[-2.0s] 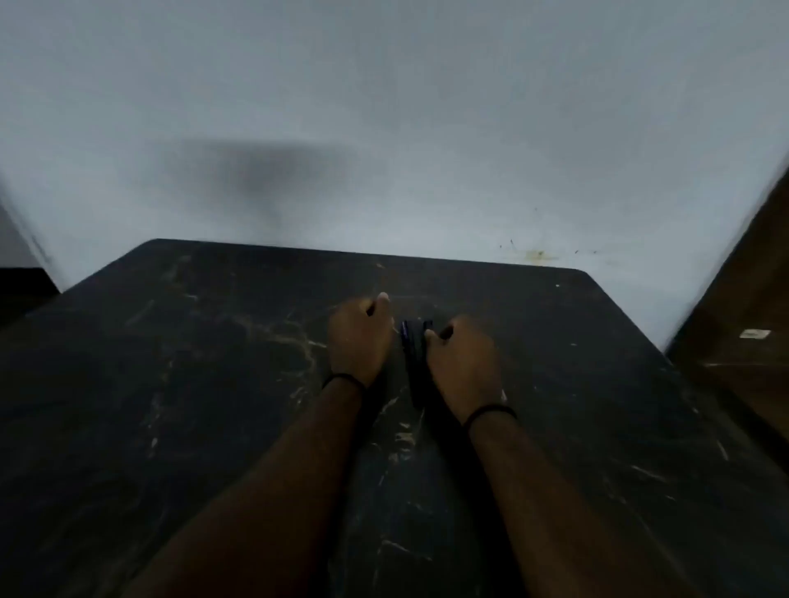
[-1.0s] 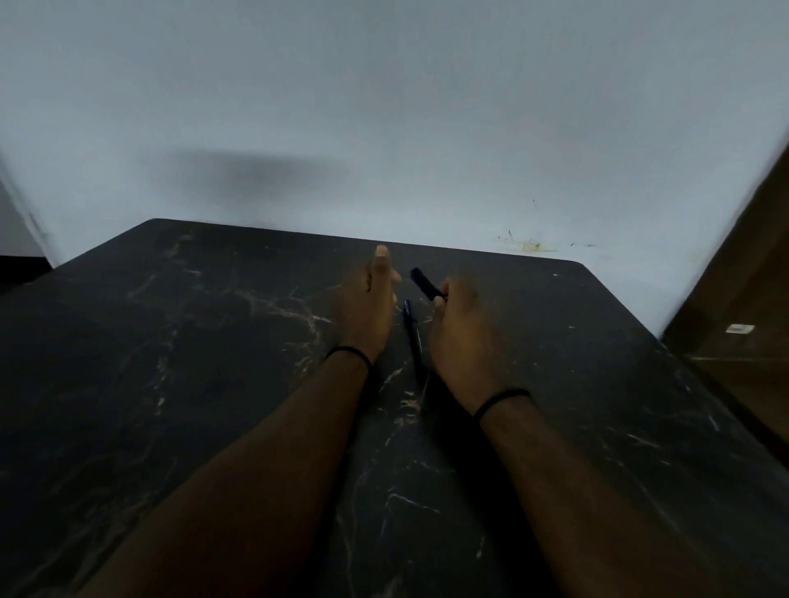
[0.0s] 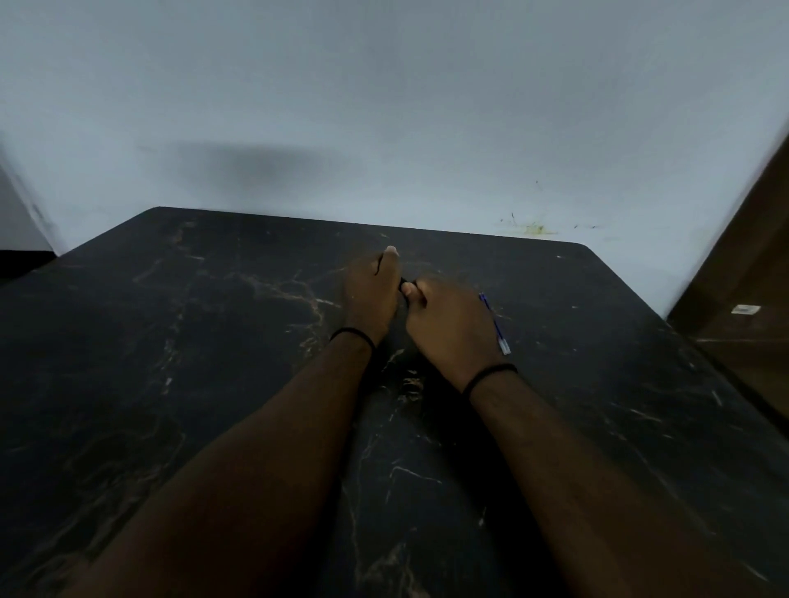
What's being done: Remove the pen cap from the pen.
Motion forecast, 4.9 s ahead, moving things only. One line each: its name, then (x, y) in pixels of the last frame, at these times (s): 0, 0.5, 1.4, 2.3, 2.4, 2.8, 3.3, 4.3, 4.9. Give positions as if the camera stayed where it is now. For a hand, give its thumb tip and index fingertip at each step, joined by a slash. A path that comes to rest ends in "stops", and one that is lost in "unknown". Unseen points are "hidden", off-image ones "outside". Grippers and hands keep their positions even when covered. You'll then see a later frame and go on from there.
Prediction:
black pen (barrel): (418, 290) (425, 296) (449, 267) (414, 275) (415, 275) (423, 283) (424, 277) (432, 287) (435, 289)
black pen cap: (401, 282) (393, 282) (383, 249) hidden hidden hidden hidden hidden hidden
blue-tipped pen grip section: hidden hidden (436, 248) (400, 254) (400, 253) (399, 254) (400, 254) (403, 264) (405, 266)
left hand: (388, 252)/(386, 283) (377, 247)/(380, 280) (393, 241)/(402, 246) (405, 257)/(414, 265) (405, 257)/(414, 265) (403, 254)/(420, 260) (399, 255)/(414, 255) (399, 266)/(412, 266) (405, 270)/(417, 272)
right hand: (411, 283)/(422, 313) (410, 279)/(432, 319) (446, 264)/(441, 278) (415, 270)/(413, 296) (414, 272)/(410, 298) (410, 279)/(402, 278) (423, 278)/(419, 295) (424, 282)/(426, 296) (424, 285)/(427, 292)

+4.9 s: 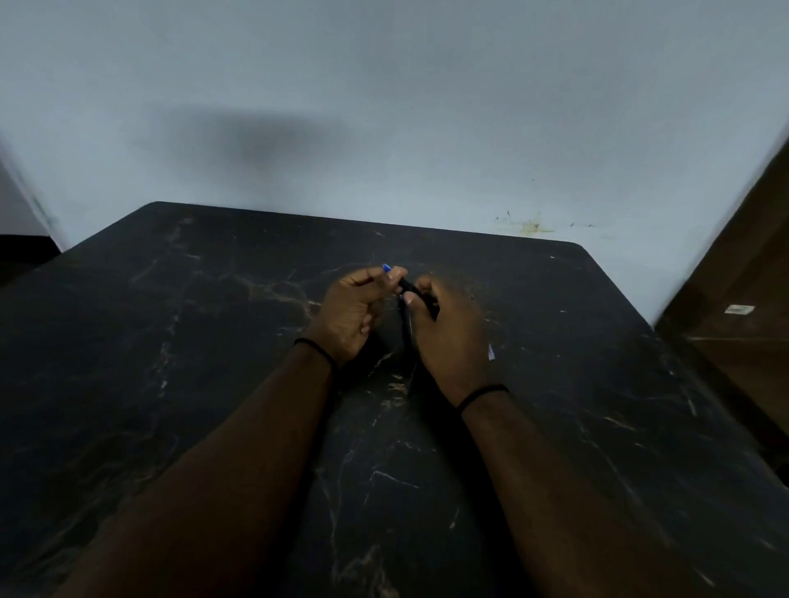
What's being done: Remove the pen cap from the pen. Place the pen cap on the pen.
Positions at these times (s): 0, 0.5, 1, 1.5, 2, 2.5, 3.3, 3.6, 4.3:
black pen (barrel): (422, 296) (422, 299) (429, 303) (434, 303) (443, 298) (439, 288) (413, 286) stops
blue-tipped pen grip section: (393, 274) (390, 272) (363, 265) (350, 283) (338, 299) (326, 314) stops
blue ink refill: hidden hidden (396, 279) (405, 282) (422, 267) (436, 250) (497, 244) (498, 284) (481, 322)
left hand: (394, 276)/(405, 278) (388, 271)/(398, 276) (362, 251)/(364, 274) (325, 284)/(314, 298) (375, 261)/(372, 285) (436, 294)/(443, 289) (421, 280)/(419, 270) stops
right hand: (411, 293)/(414, 299) (411, 297)/(414, 296) (415, 292)/(413, 305) (419, 292)/(420, 307) (429, 282)/(428, 297) (434, 264)/(433, 273) (501, 263)/(500, 275) (500, 300)/(502, 297) (493, 308)/(495, 320)

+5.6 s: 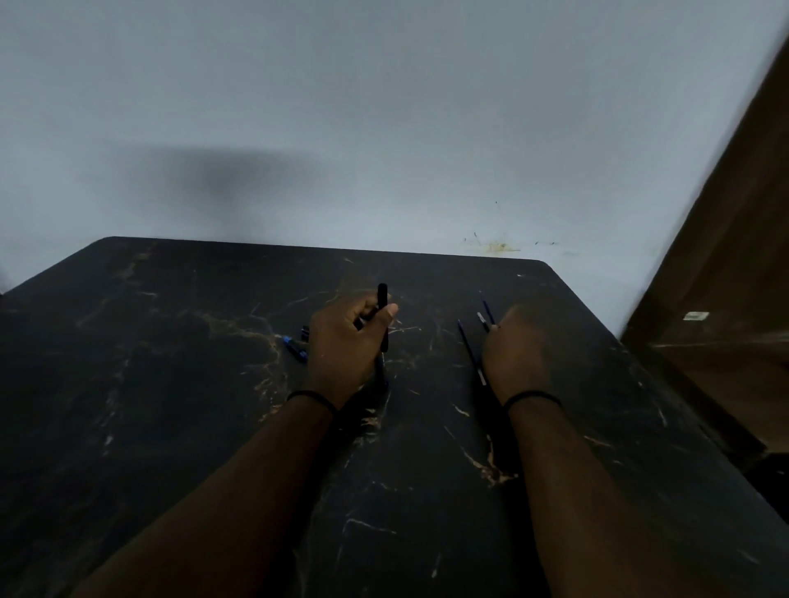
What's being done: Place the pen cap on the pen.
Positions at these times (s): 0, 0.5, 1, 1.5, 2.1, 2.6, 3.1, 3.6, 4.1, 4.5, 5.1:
black pen (barrel): (383, 314) (382, 313) (379, 314) (380, 314) (380, 303) (387, 306) (399, 310) (409, 324) (403, 335) stops
blue-tipped pen grip section: (293, 346) (293, 346) (293, 346) (293, 346) (293, 346) (293, 346) (293, 346) hidden hidden hidden (331, 297)
blue ink refill: (485, 324) (445, 341) (445, 341) hidden hidden hidden hidden hidden hidden hidden hidden
blue ink refill: (471, 351) (471, 351) (444, 348) (448, 347) (441, 290) (435, 306) (412, 298) (410, 303) (402, 310) (398, 309) (364, 334)
left hand: (390, 306)/(390, 297) (389, 304)/(388, 297) (385, 303)/(384, 298) (388, 303)/(389, 300) (391, 300)/(387, 291) (395, 306)/(397, 290) (405, 305)/(411, 290) (287, 302)/(271, 322) (299, 320)/(282, 324) (288, 289)/(284, 311) (317, 282)/(339, 295)
right hand: (496, 327)/(507, 323) (486, 322)/(491, 319) (450, 341)/(470, 349) (458, 315)/(477, 326) (438, 288)/(467, 251) (431, 282)/(440, 270) (413, 293)/(414, 286) (408, 298)/(414, 300) (399, 305)/(405, 317) (398, 307)/(403, 316) (384, 323)/(384, 327)

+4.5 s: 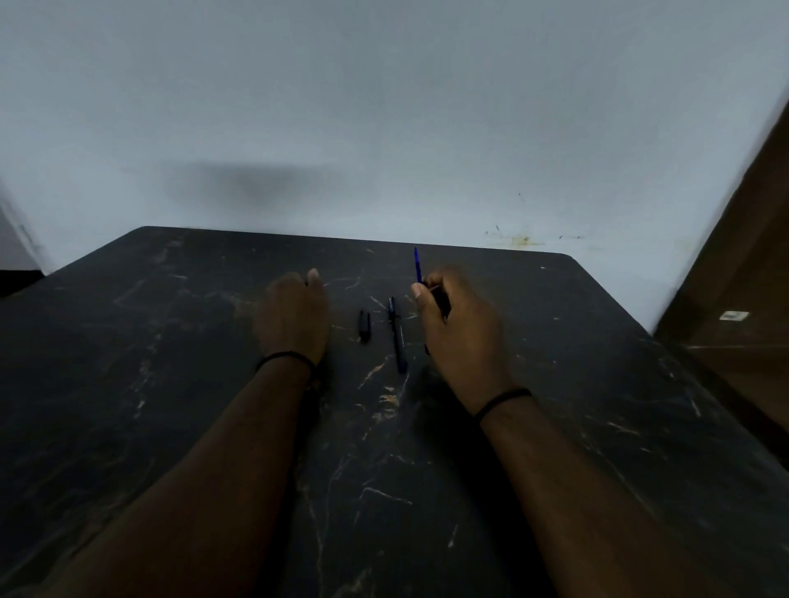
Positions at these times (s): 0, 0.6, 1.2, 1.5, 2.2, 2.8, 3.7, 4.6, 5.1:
blue-tipped pen grip section: hidden (352, 274) (370, 279) (392, 287) (393, 290) (393, 290) (390, 288) (392, 287) (382, 284)
blue ink refill: (418, 266) (384, 294) (392, 295) hidden hidden hidden hidden hidden hidden
left hand: (310, 269)/(306, 293) (339, 262)/(360, 276) (357, 266)/(374, 282) (379, 274)/(385, 291) (383, 277)/(389, 292) (384, 278)/(389, 293) (378, 278)/(387, 289) (383, 276)/(389, 289) (386, 285)/(398, 288)
right hand: (417, 285)/(423, 296) (404, 303)/(404, 308) (407, 301)/(404, 304) (411, 310)/(418, 297) (405, 311)/(416, 304) (415, 313)/(425, 308) (410, 309)/(418, 300) (416, 307)/(421, 308) (412, 302)/(413, 315)

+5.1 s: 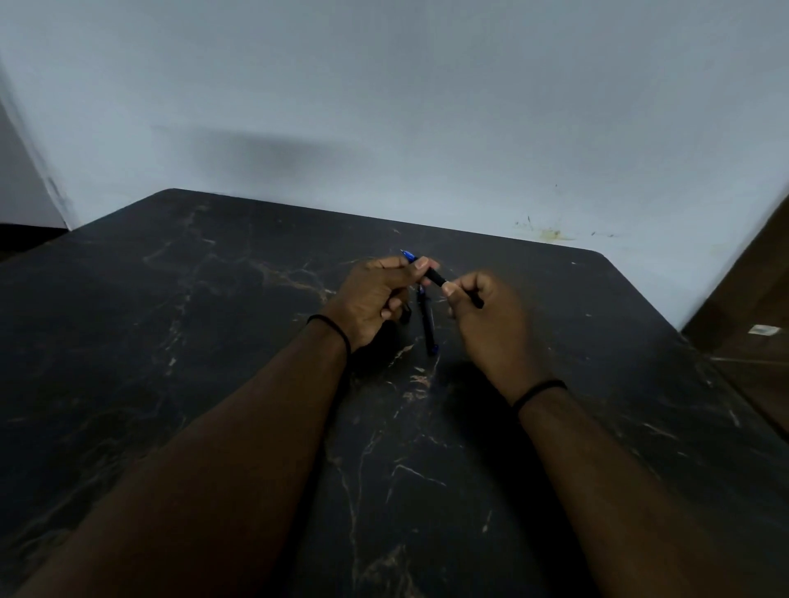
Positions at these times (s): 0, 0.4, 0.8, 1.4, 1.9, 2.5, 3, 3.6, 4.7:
black pen cap: (406, 313) (406, 313) (406, 313) (406, 313) (406, 313) (400, 285) (395, 263) (396, 267) (370, 257)
blue-tipped pen grip section: (419, 264) (421, 260) (418, 266) (416, 267) (427, 258) (438, 259) (431, 268) (424, 274) (425, 273)
left hand: (421, 265)/(434, 269) (420, 254)/(417, 271) (420, 262)/(425, 270) (414, 265)/(422, 272) (414, 249)/(416, 269) (394, 286)/(381, 295) (383, 261)/(395, 256) (386, 266)/(399, 258) (371, 266)/(370, 258)
right hand: (448, 285)/(448, 298) (446, 284)/(453, 286) (443, 291)/(452, 295) (451, 284)/(445, 291) (458, 279)/(454, 287) (468, 276)/(463, 290) (462, 283)/(457, 301) (456, 285)/(454, 302) (456, 286)/(453, 304)

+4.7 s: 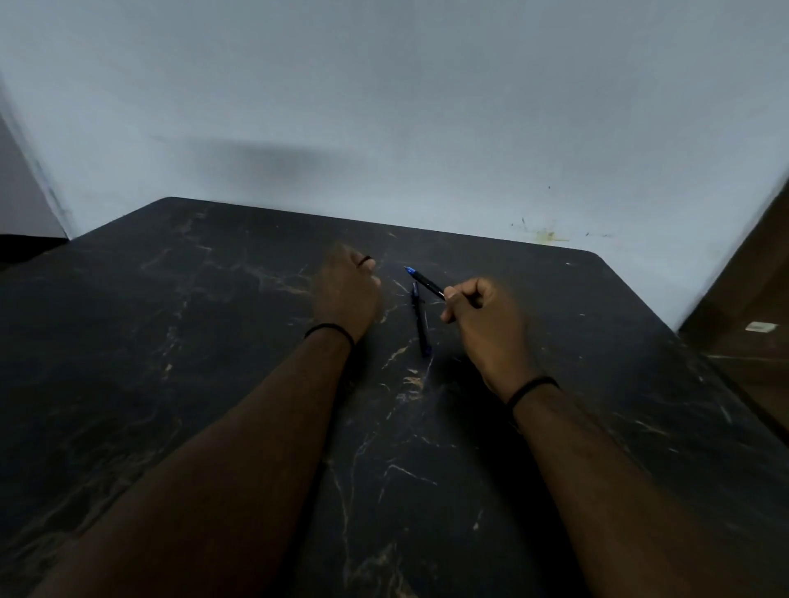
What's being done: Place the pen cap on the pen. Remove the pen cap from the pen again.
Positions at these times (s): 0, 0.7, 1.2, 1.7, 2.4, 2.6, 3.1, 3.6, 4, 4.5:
black pen (barrel): (446, 296) (430, 302) (429, 294) (433, 299) (434, 299) (432, 299) (458, 289) (440, 309) (431, 313) (437, 344)
black pen cap: (364, 261) (372, 268) (393, 275) (404, 283) (408, 284) (407, 284) (448, 260) (439, 292) (431, 292) hidden
blue-tipped pen grip section: (418, 276) (400, 284) hidden hidden hidden hidden hidden hidden hidden hidden
second black pen: (420, 321) (420, 321) (420, 321) (420, 321) (420, 321) (420, 321) (420, 321) (406, 297) (398, 294) (437, 270)
left hand: (365, 270)/(365, 262) (354, 251)/(364, 256) (380, 250)/(388, 262) (388, 266)/(409, 266) (393, 268)/(413, 272) (394, 267)/(413, 271) (419, 270)/(406, 304) (405, 282)/(394, 303) (394, 280)/(386, 300) (431, 259)/(430, 286)
right hand: (449, 288)/(447, 306) (436, 297)/(434, 308) (437, 292)/(436, 302) (442, 289)/(438, 307) (441, 289)/(441, 305) (440, 290)/(439, 308) (459, 290)/(464, 307) (438, 308)/(448, 332) (429, 301)/(442, 318) (456, 259)/(447, 290)

